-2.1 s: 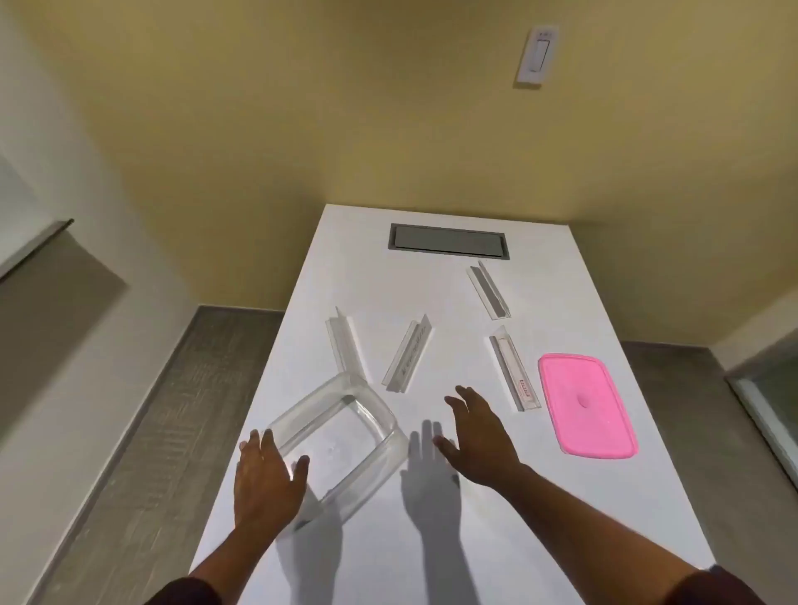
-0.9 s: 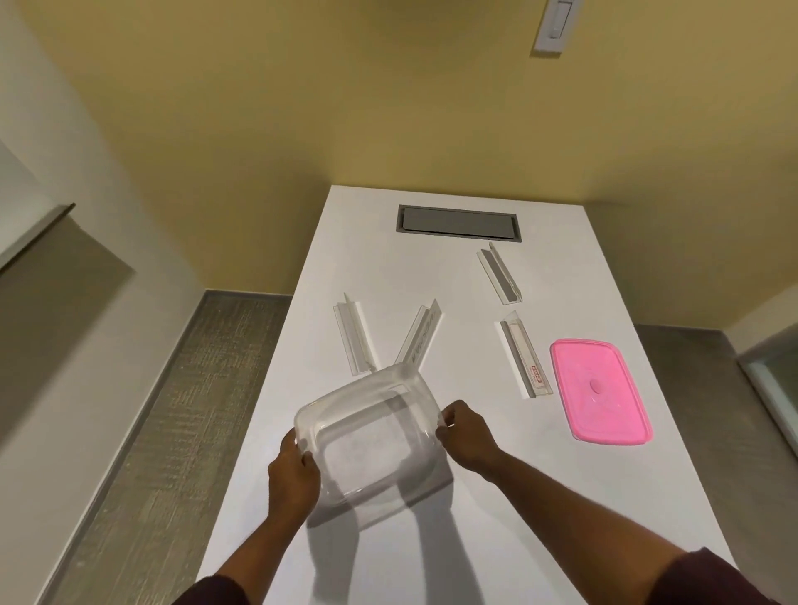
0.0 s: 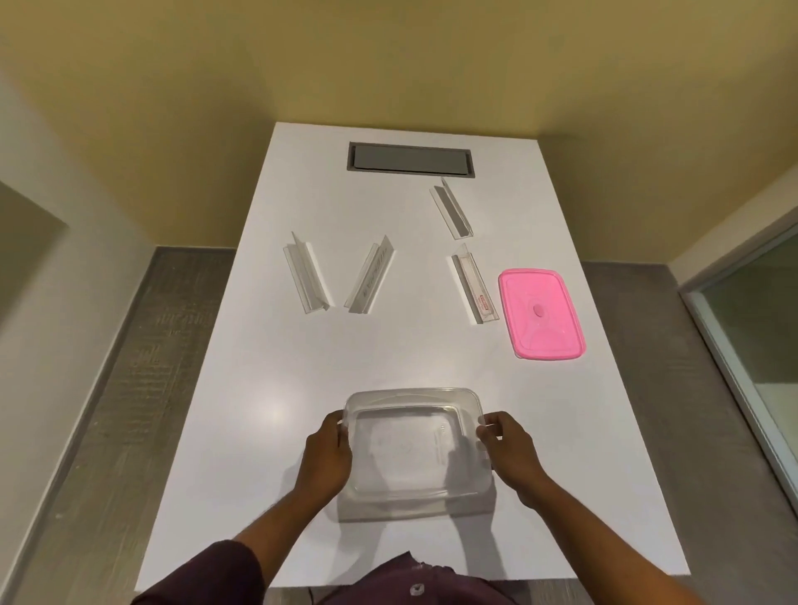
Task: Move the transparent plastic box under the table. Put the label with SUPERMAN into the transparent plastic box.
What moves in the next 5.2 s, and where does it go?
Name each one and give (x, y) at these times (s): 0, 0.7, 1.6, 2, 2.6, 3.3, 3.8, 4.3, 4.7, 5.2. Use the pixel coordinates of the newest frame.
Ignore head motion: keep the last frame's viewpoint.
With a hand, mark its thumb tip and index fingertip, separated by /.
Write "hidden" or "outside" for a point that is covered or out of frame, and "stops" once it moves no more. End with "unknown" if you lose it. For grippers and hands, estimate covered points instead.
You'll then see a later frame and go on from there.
transparent plastic box: (414, 447) (425, 456) stops
SUPERMAN label: (372, 276) (372, 276) (372, 276) (372, 276) (379, 264) (423, 291) (423, 359) (423, 442) (417, 469) (418, 480)
left hand: (337, 427)/(346, 412) (354, 434)/(361, 418) (355, 357)/(343, 344) (358, 288)/(352, 278) (374, 286)/(373, 282) (401, 317)/(410, 309) (404, 354)/(408, 311) (393, 443)/(402, 415) (384, 460)/(400, 443) (376, 466)/(389, 459)
right hand: (482, 429)/(480, 428) (498, 440)/(494, 439) (451, 348)/(452, 351) (390, 292)/(397, 294) (376, 276)/(388, 279) (408, 313)/(426, 297) (437, 385)/(431, 345) (454, 461)/(441, 416) (452, 481)/(437, 436) (450, 480)/(435, 450)

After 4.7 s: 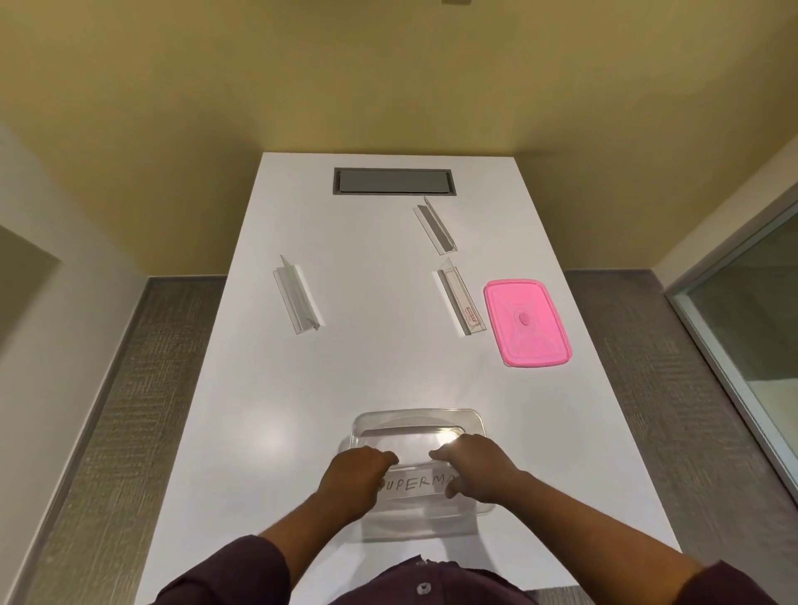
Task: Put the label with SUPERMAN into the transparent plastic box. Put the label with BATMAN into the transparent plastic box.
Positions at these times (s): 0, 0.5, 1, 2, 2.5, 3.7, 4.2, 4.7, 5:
SUPERMAN label: (411, 482) (414, 493) stops
BATMAN label: (459, 298) (459, 298) (459, 298) (459, 298) (459, 298) (450, 305) (449, 354) (449, 399) (422, 432)
left hand: (378, 474)/(393, 456) (370, 481)/(383, 473) (370, 482)/(381, 475) (405, 416)/(407, 419) (395, 345)/(391, 327) (386, 357)/(379, 325) (420, 350)/(421, 294) (419, 400)/(415, 377) (406, 441)/(396, 416)
right hand: (446, 491)/(430, 447) (445, 491)/(429, 461) (445, 495)/(431, 466) (438, 400)/(440, 401) (462, 322)/(468, 309) (460, 288)/(463, 307) (464, 356)/(449, 339) (469, 405)/(450, 381) (448, 448)/(438, 409)

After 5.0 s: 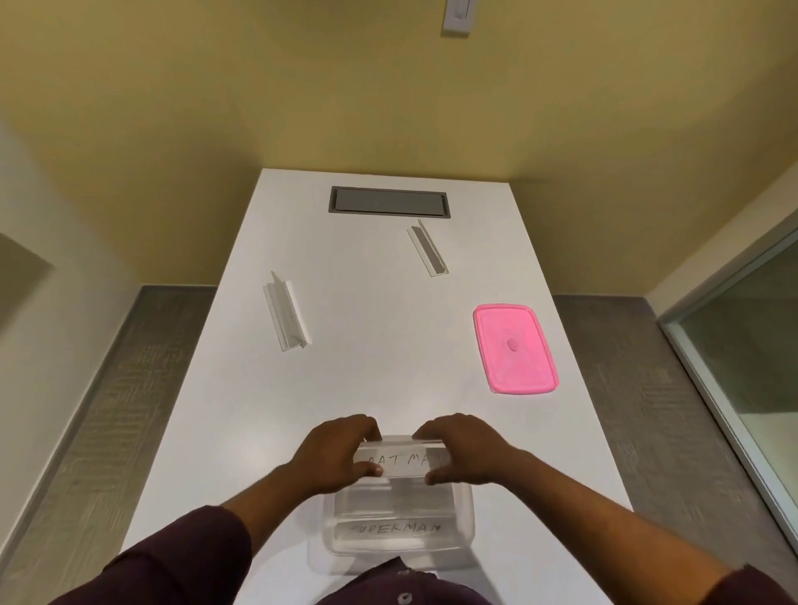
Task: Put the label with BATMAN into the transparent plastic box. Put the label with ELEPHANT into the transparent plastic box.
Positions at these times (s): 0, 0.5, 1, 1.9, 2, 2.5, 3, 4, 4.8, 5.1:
BATMAN label: (401, 459) (395, 518) (391, 529) stops
ELEPHANT label: (286, 312) (286, 312) (286, 312) (286, 312) (286, 312) (286, 312) (291, 307) (392, 413) (399, 470) (397, 471)
left hand: (382, 470)/(374, 442) (370, 523)/(367, 492) (360, 531)/(359, 505) (310, 391)/(309, 392) (295, 391)/(288, 386) (279, 405)/(260, 380) (278, 406)/(259, 380) (338, 370)/(359, 405) (367, 474)/(363, 452) (360, 464)/(364, 453)
right hand: (425, 479)/(418, 437) (420, 539)/(409, 489) (419, 530)/(406, 496) (373, 377)/(375, 383) (360, 362)/(361, 367) (296, 351)/(315, 338) (307, 325)/(310, 327) (457, 419)/(439, 411) (435, 501)/(420, 450) (447, 489)/(429, 462)

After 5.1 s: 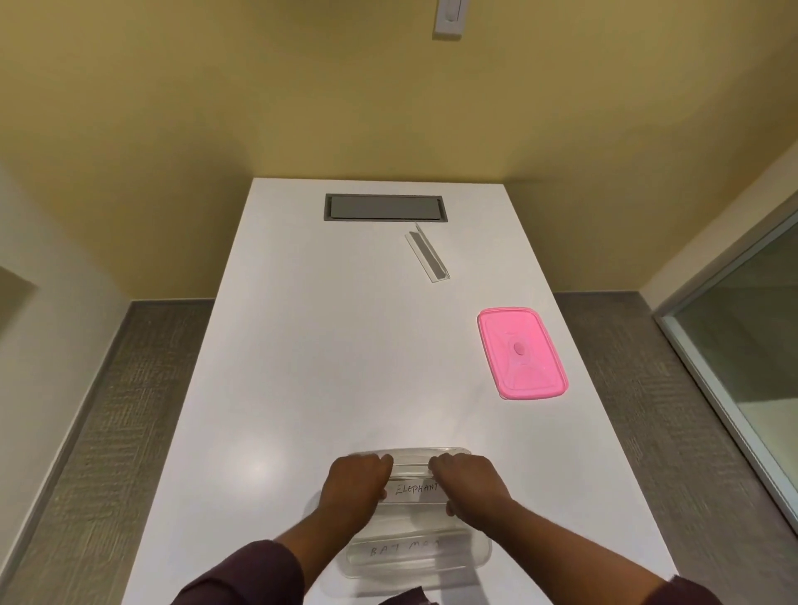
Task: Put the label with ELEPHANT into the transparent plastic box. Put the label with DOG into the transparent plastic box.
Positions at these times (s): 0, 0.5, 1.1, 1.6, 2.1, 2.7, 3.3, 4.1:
DOG label: (428, 254) (428, 254) (428, 254) (428, 254) (428, 254) (432, 246) (427, 264) (401, 388)
left hand: (375, 483)/(378, 472) (353, 492)/(371, 480) (348, 493)/(367, 473) (397, 427)/(396, 431) (350, 379)/(348, 366) (356, 366)/(349, 338) (353, 367)/(347, 341) (362, 352)/(366, 373)
right hand: (465, 504)/(445, 476) (452, 481)/(437, 471) (469, 511)/(450, 496) (431, 444)/(426, 440) (448, 337)/(448, 334) (435, 262)/(453, 255) (445, 278)/(439, 285) (452, 380)/(423, 364)

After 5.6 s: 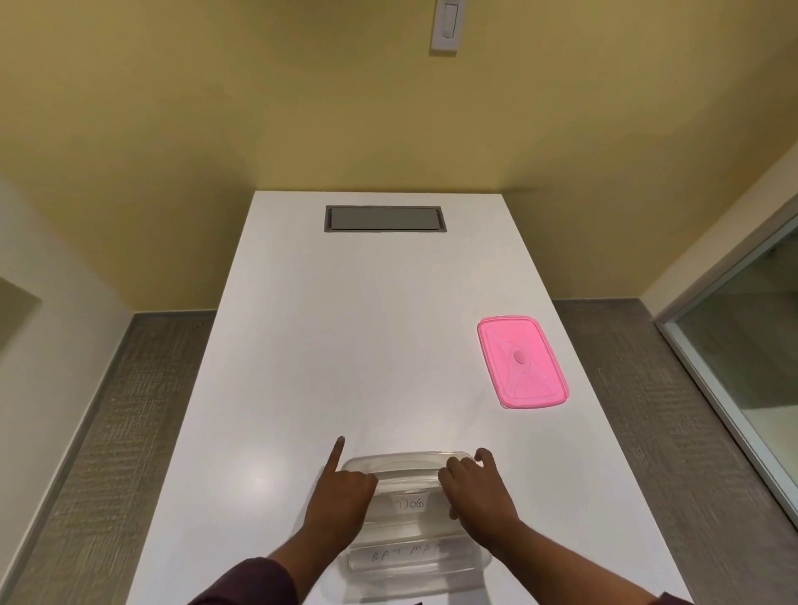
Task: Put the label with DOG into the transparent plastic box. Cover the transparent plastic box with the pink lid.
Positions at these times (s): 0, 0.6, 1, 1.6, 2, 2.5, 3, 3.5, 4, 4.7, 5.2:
transparent plastic box: (410, 524) (410, 524) (411, 520) (408, 493) (404, 458) (401, 467) stops
BATMAN label: (408, 553) (408, 553) (408, 553) (406, 522) (401, 483) (398, 481) (398, 481) (398, 481) hidden hidden hidden
DOG label: (409, 501) (407, 498) (410, 500) (405, 476) (400, 441) (398, 441) (398, 441) (398, 441) hidden hidden hidden
pink lid: (521, 361) (521, 361) (521, 361) (521, 361) (521, 361) (521, 361) (518, 354) (449, 352) (400, 432) (407, 450) (403, 450)
left hand: (344, 490)/(359, 492) (337, 539)/(360, 521) (355, 504)/(360, 475) (336, 468)/(344, 472) (337, 427)/(342, 433) (344, 395)/(345, 397) (345, 401)/(347, 406) (331, 408)/(321, 402) (330, 414)/(342, 425) (347, 443)/(332, 423) (345, 439)/(337, 425)
right hand: (475, 541)/(465, 507) (466, 499)/(444, 471) (475, 489)/(473, 462) (478, 464)/(469, 472) (465, 423)/(459, 431) (509, 393)/(511, 394) (514, 388)/(519, 390) (509, 341)/(502, 344) (467, 399)/(455, 398) (462, 406)/(467, 413) (454, 399)/(460, 403)

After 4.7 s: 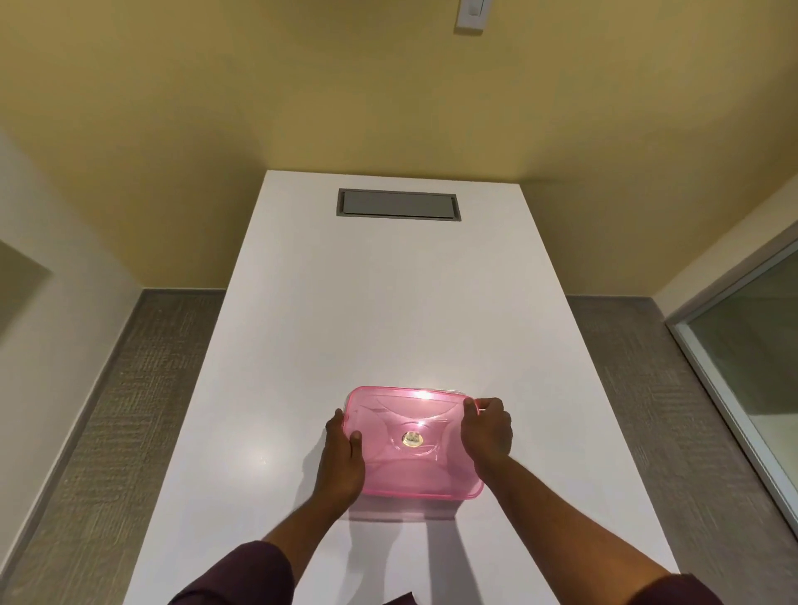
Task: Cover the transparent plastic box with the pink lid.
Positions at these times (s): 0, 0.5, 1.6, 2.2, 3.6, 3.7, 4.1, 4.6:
left hand: (354, 432)/(339, 411) (352, 428)/(344, 413) (348, 388)/(347, 407) (349, 390)/(346, 408) (349, 394)/(348, 414) (349, 395)/(349, 413) (351, 401)/(347, 425) (342, 439)/(348, 461)
right hand: (472, 400)/(476, 407) (463, 393)/(468, 397) (467, 396)/(469, 400) (468, 402)/(470, 407) (475, 397)/(475, 411) (474, 396)/(475, 409) (478, 403)/(477, 424) (482, 431)/(485, 458)

